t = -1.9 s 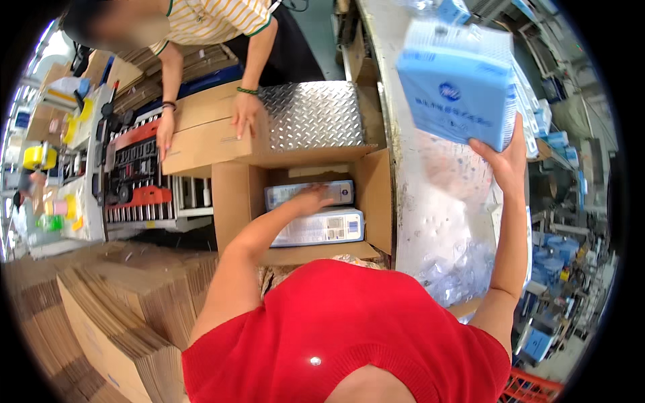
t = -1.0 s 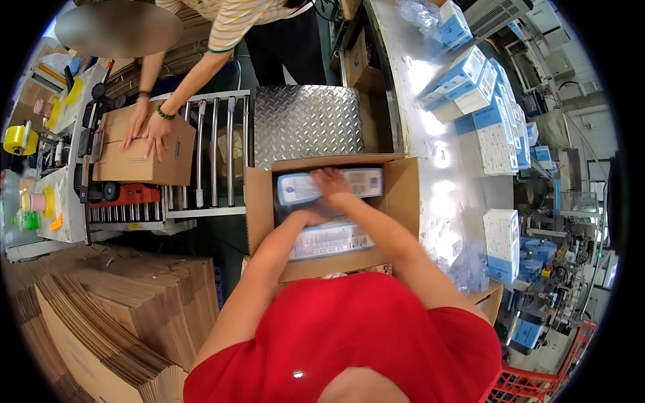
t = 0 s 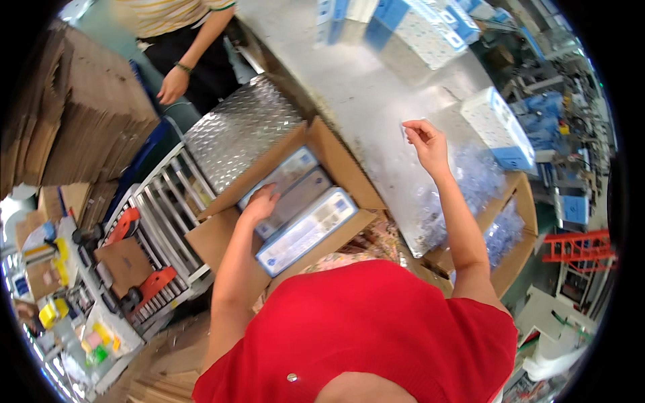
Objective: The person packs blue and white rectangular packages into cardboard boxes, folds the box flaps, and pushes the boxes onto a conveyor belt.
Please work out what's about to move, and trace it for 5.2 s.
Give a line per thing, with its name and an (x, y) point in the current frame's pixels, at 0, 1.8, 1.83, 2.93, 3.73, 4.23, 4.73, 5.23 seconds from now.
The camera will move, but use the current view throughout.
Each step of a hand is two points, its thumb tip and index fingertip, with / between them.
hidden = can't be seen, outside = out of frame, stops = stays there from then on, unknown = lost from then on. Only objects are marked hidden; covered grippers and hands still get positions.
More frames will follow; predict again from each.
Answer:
brown cardboard box: (287, 214) (287, 214) (287, 214) (287, 214) (292, 209) (284, 214) (189, 229) (130, 251)
blue and white package: hidden (306, 166) (295, 183) (291, 202) (293, 201) hidden hidden hidden
blue and white package: hidden (404, 80) (400, 78) (268, 175) (273, 177) hidden hidden hidden
left hand: (279, 197)/(274, 188) (291, 220)/(257, 172) (285, 223)/(258, 180) (289, 224)/(287, 202) (312, 272)/(287, 240) (267, 219)/(233, 219) (173, 207)/(165, 196) (135, 215)/(121, 215)
right hand: (406, 137)/(403, 131) (407, 96)/(399, 61) (404, 94)/(396, 59) (279, 184)/(249, 176) (308, 185)/(299, 167) (322, 161)/(320, 153) (245, 179)/(252, 152) (165, 190)/(164, 166)

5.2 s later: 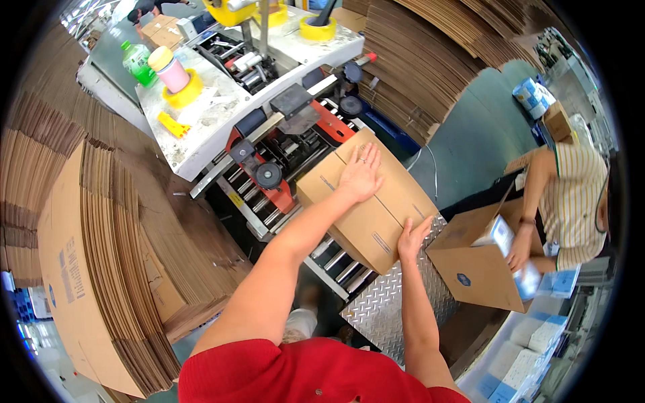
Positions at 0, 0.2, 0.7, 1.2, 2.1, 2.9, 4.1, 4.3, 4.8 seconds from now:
brown cardboard box: (367, 199) (347, 174) (298, 185) (298, 185) (298, 185) (298, 185) (298, 185) (298, 185) hidden
brown cardboard box: (76, 272) (76, 272) (76, 272) (72, 283) (135, 357) (409, 328) (406, 306) (403, 302) (422, 291)
left hand: (381, 177)/(377, 150) (380, 167)/(374, 141) (339, 224)/(328, 197) (144, 366)/(119, 361) outside (404, 273)/(343, 249) (391, 342)/(388, 321) (403, 322)/(410, 310) (362, 272)/(349, 267)
right hand: (409, 219)/(432, 217) (394, 189)/(419, 188) (386, 227)/(388, 217) (409, 275)/(406, 272) outside (441, 373)/(461, 360) (438, 305)/(454, 287) (456, 297)/(469, 278) (479, 335)/(478, 332)

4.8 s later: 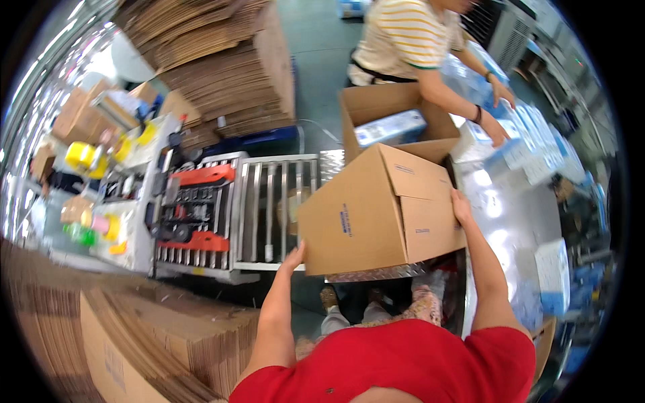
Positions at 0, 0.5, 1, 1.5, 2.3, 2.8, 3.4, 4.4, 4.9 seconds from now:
brown cardboard box: (378, 212) (349, 220) (361, 243) (370, 243) (404, 268) stops
blue and white package: hidden hidden (525, 152) (526, 143) (527, 199) (566, 164) (389, 249) (485, 246) (485, 246)
blue and white package: hidden hidden hidden (533, 148) (534, 149) (529, 236) (479, 153) (371, 267) (371, 267)
blue and white package: hidden hidden hidden hidden (544, 140) (544, 140) hidden (506, 142) (508, 198)
blue and white package: hidden hidden hidden hidden hidden hidden hidden (537, 178) (525, 170)
left hand: (309, 236)/(306, 243) (349, 272)/(353, 235) (276, 245)/(272, 236) (288, 235)/(261, 216) (497, 222)/(507, 208) (501, 193)/(500, 162) (365, 266)/(372, 242) (444, 249)/(448, 234) (503, 206)/(517, 195)
right hand: (457, 195)/(459, 195) (465, 211)/(455, 212) (431, 242)/(444, 220) (508, 161)/(519, 160) (518, 155)/(533, 146) (526, 231)/(537, 199) (503, 199)/(518, 161) (509, 154)/(524, 150) (524, 212)/(529, 199)

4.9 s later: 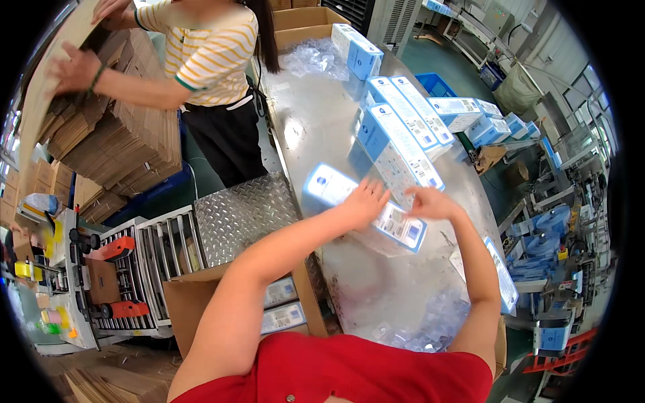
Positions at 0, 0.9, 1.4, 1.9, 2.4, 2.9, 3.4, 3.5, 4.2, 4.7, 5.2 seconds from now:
blue and white package: (365, 209) (253, 316) (262, 331) stops
blue and white package: (398, 156) (390, 213) (241, 277) (257, 284) stops
blue and white package: hidden hidden hidden hidden hidden hidden (418, 167) (418, 167) (406, 173) (383, 221) (301, 293)
blue and white package: hidden hidden hidden hidden hidden hidden hidden hidden (446, 130) (423, 150) (419, 216)
left hand: (368, 216)/(386, 196) (262, 330)/(258, 302) (284, 298)/(276, 283) (261, 312)/(251, 288) (253, 299)/(250, 282) (260, 304)/(260, 288) (246, 286)/(249, 272) (252, 286)/(256, 271) (370, 220)/(377, 186) (367, 236)/(379, 210) (248, 299)/(230, 248)
right hand: (407, 210)/(415, 188) (390, 228)/(408, 197) (289, 312)/(286, 283) (273, 291)/(270, 276) (336, 278)/(337, 275) (439, 314)/(440, 303) (310, 261)/(307, 248) (328, 192)/(333, 175) (394, 187)/(390, 161) (412, 137)/(435, 129) (416, 227)/(425, 191)

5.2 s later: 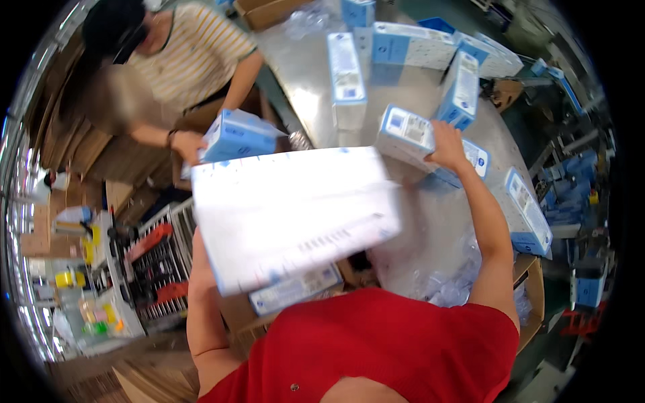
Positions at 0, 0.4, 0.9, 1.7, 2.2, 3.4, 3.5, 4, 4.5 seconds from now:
brown cardboard box: (292, 287) (292, 287) (292, 287) (275, 268) (277, 264) (144, 265) (137, 294) stops
blue and white package: (294, 217) (285, 266) (284, 263) (284, 263) hidden hidden hidden hidden hidden
blue and white package: (431, 146) (253, 194) (274, 233) (271, 243) hidden hidden hidden hidden hidden
left hand: (263, 245)/(240, 201) (289, 270)/(287, 251) (266, 284)/(257, 266) (283, 304)/(279, 277) (258, 262)/(240, 251) (172, 255)/(158, 250) (162, 294)/(149, 295) outside outside
right hand: (432, 159)/(433, 121) (322, 223)/(311, 158) (271, 249)/(264, 224) (301, 251)/(303, 225) (322, 231)/(326, 211) (182, 230)/(175, 218) (199, 235)/(197, 228) (225, 231)/(224, 229) (198, 251)/(193, 244)

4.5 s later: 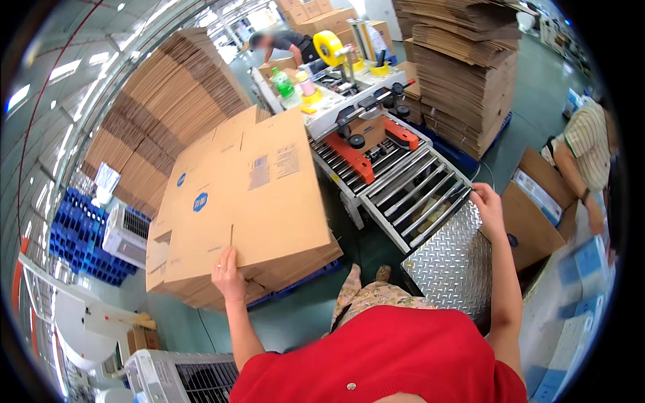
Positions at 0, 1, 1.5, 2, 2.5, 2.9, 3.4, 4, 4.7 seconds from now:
brown cardboard box: (247, 196) (477, 242) (475, 246) (467, 230) (444, 224) (460, 243) (470, 241) (447, 205) (454, 255)
left hand: (231, 258)/(233, 245) (459, 194)/(454, 192) (429, 189)/(419, 184) (417, 217)/(432, 201) (419, 261)/(418, 245) (449, 252)/(457, 250) (401, 219)/(404, 217) (410, 190)/(409, 165) (407, 221)/(407, 213)
right hand: (470, 195)/(471, 188) (513, 262)/(522, 265) (513, 249)/(524, 252) (495, 236)/(518, 221) (456, 201)/(462, 182) (486, 259)/(503, 244) (526, 304)/(522, 301) (468, 247)/(494, 233) (554, 327)/(564, 327)

